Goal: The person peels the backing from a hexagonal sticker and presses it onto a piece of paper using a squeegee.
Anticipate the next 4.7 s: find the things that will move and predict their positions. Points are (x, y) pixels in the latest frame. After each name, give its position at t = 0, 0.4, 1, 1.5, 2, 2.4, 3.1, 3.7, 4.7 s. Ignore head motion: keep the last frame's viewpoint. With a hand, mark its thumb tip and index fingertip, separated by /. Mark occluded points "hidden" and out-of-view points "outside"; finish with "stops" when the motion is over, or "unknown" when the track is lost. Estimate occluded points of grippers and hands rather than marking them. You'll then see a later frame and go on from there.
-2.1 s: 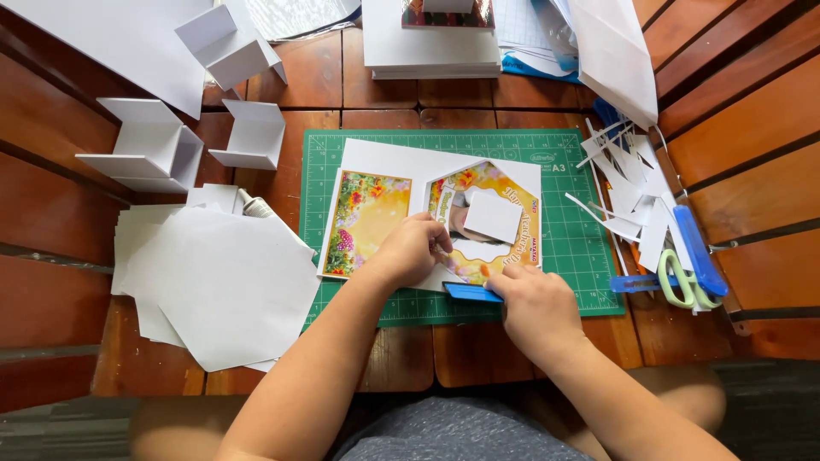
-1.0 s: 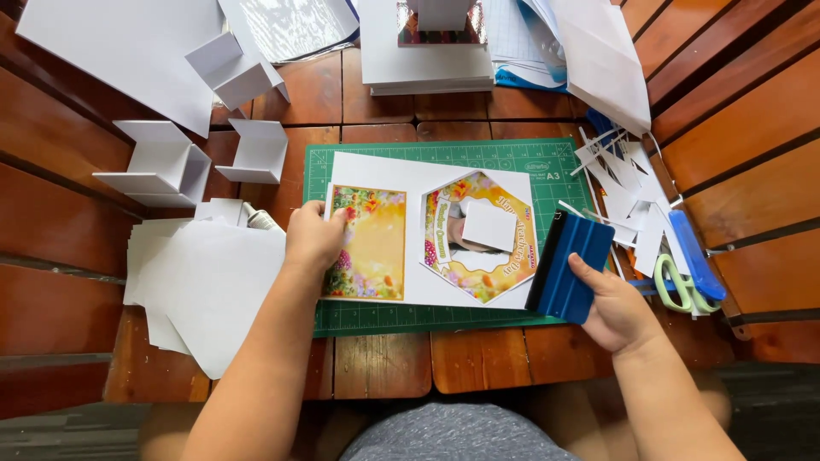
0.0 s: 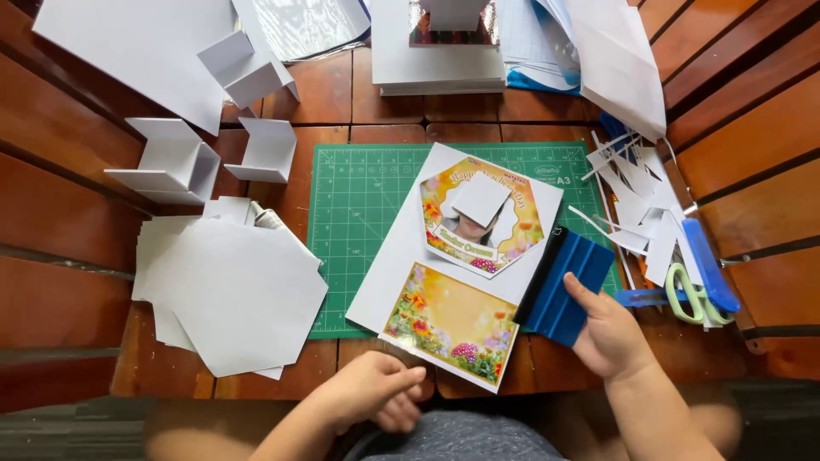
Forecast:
blue squeegee: (565, 286) (562, 274) (564, 222) (596, 266) (621, 262) (621, 262) (621, 262) (596, 257) (566, 258)
hexagonal floral sticker: (480, 216) (476, 211) (459, 215) (462, 214) (449, 222) (474, 209) (503, 199) (516, 198) (546, 192)
small white square card: (480, 199) (476, 194) (455, 198) (455, 197) (454, 197) (479, 216) (658, 220) (653, 227) (653, 227)
left hand: (420, 365)/(413, 389) (392, 292)/(367, 266) (408, 249)/(385, 231) (416, 211)/(385, 195) (428, 231)/(395, 191) (462, 236)/(456, 193) (494, 260)/(493, 200) (496, 262)/(501, 201) (505, 209)/(487, 202)
right hand: (566, 277)/(552, 263) (567, 260)/(553, 253) (543, 212)/(564, 195) (593, 273)/(586, 237) (463, 236)/(458, 190) (488, 247)/(473, 209) (653, 253)/(661, 217) (576, 288)/(584, 231) (518, 210)/(547, 188)

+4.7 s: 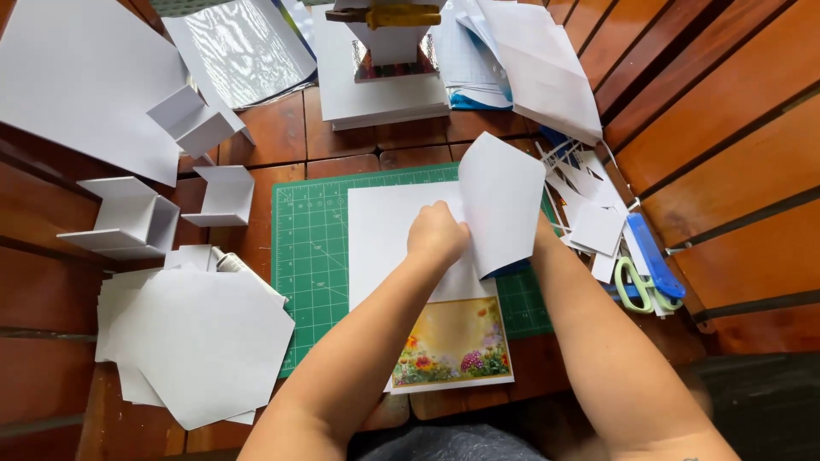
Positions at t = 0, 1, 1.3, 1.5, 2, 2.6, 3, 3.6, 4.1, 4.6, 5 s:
blue squeegee: (510, 269) (507, 268) (495, 233) (493, 233) (474, 217) (481, 255) (474, 202) (510, 232) (487, 227) (497, 245) (470, 210)
hexagonal floral sticker: (500, 205) (494, 205) (456, 211) (448, 218) stops
white sticker backing paper: hidden (455, 209) (442, 230) (435, 237) (438, 263) (437, 256) stops
left hand: (462, 226)/(446, 221) (457, 225)/(444, 221) (437, 223)/(431, 223) (437, 225)/(425, 229) (440, 236)/(429, 215) stops
right hand: (472, 225)/(498, 201) (476, 218)/(505, 198) (477, 219)/(508, 201) (478, 220)/(509, 202) (459, 205)/(489, 185) (472, 241)/(496, 223) (456, 195)/(491, 174) (501, 216)/(534, 202) (481, 211)/(512, 195) (490, 229)/(519, 212) (461, 198)/(490, 176)

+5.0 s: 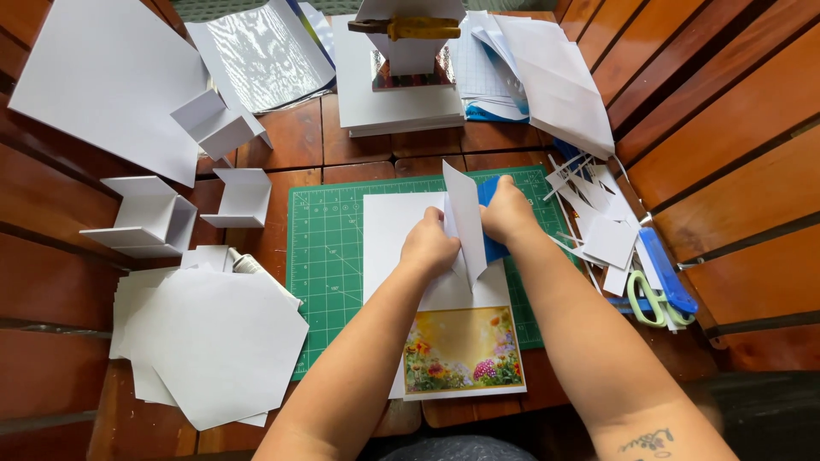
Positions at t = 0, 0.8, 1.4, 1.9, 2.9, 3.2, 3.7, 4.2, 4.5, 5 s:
blue squeegee: (491, 220) (482, 233) (463, 234) (465, 229) (470, 255) (480, 267) (524, 253) (483, 226) (468, 209) (471, 271)
hexagonal floral sticker: (465, 223) (448, 231) (448, 240) (449, 234) (450, 236) (452, 235) (461, 239) (451, 235) stops
white sticker backing paper: (452, 265) (440, 267) (433, 279) (435, 284) stops
left hand: (453, 241)/(440, 220) (429, 222)/(426, 222) (429, 227)/(430, 179) (432, 228)/(430, 187) (428, 226)/(430, 189) stops
right hand: (476, 209)/(505, 188) (474, 219)/(504, 200) (449, 220)/(479, 203) (451, 210)/(478, 198) (461, 237)/(488, 225) (469, 253)/(499, 241) (519, 237)/(544, 224) (476, 209)/(507, 191) (461, 197)/(489, 175) (462, 255)/(488, 240)

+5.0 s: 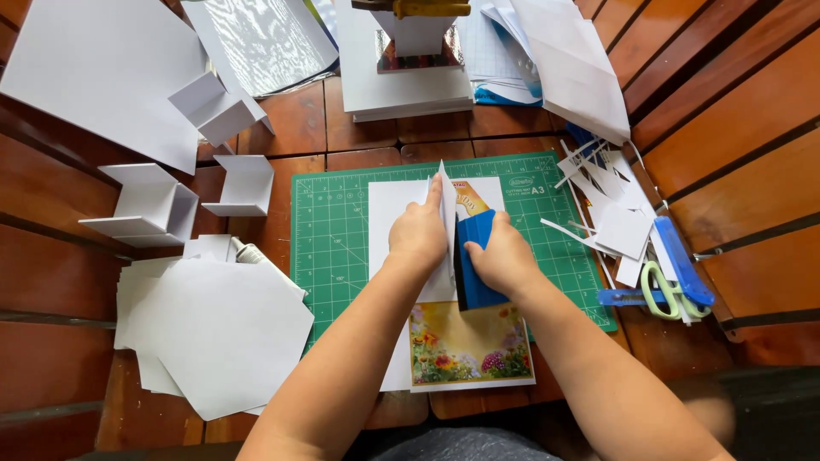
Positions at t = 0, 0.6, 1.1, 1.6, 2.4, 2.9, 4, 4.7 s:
blue squeegee: (478, 261) (477, 208) (535, 227) (495, 210) (480, 267) (468, 202) (527, 246) (469, 205)
right hand: (469, 245)/(495, 229) (468, 190)/(497, 177) (527, 207)/(560, 197) (485, 193)/(516, 180) (467, 249)/(496, 237) (457, 184)/(484, 169) (519, 229)/(552, 217) (455, 195)/(481, 172)

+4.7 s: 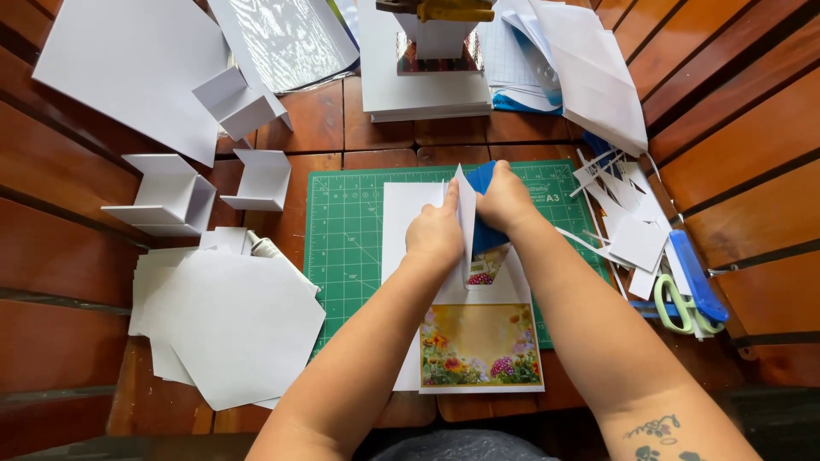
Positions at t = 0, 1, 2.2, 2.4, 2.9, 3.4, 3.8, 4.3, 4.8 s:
blue squeegee: (484, 209) (484, 200) (520, 268) (540, 256) (496, 239) (491, 238) (491, 236) (481, 234) (491, 233)
right hand: (471, 198)/(498, 176) (476, 188)/(505, 172) (512, 251)/(540, 239) (532, 240)/(561, 226) (487, 222)/(511, 206) (481, 223)/(502, 204) (481, 221)/(501, 202) (475, 218)/(499, 203) (482, 215)/(505, 197)

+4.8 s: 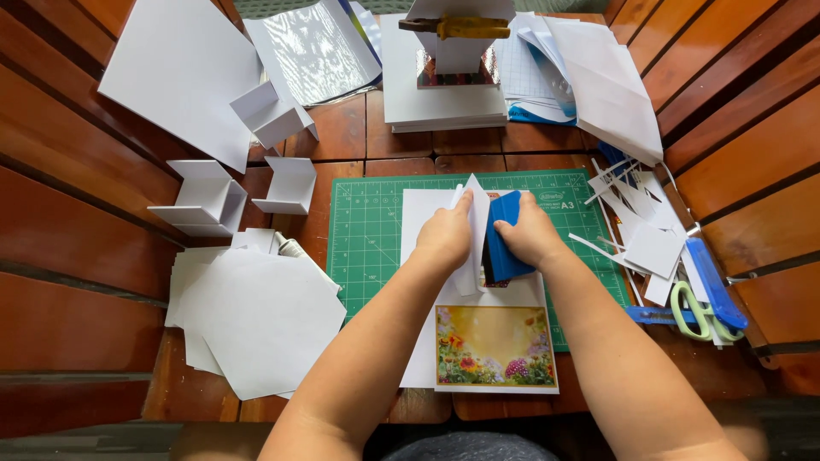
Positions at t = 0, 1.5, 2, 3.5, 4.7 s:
blue squeegee: (506, 238) (475, 228) (476, 229) (474, 230) (467, 220)
hexagonal floral sticker: (479, 232) (453, 239) (452, 239) (452, 239) (449, 227)
small white square card: (655, 248) (655, 248) (655, 248) (655, 248) (626, 234)
white sticker backing paper: (465, 273) (429, 198) (431, 199) (430, 198) (409, 227)
left hand: (459, 226)/(466, 191) (439, 239)/(440, 211) (438, 235)/(441, 213) (435, 229)/(440, 220) (666, 252)/(664, 251)
right hand: (497, 221)/(520, 204) (471, 210)/(498, 196) (471, 211)/(497, 197) (469, 214)/(497, 198) (467, 202)/(490, 192)

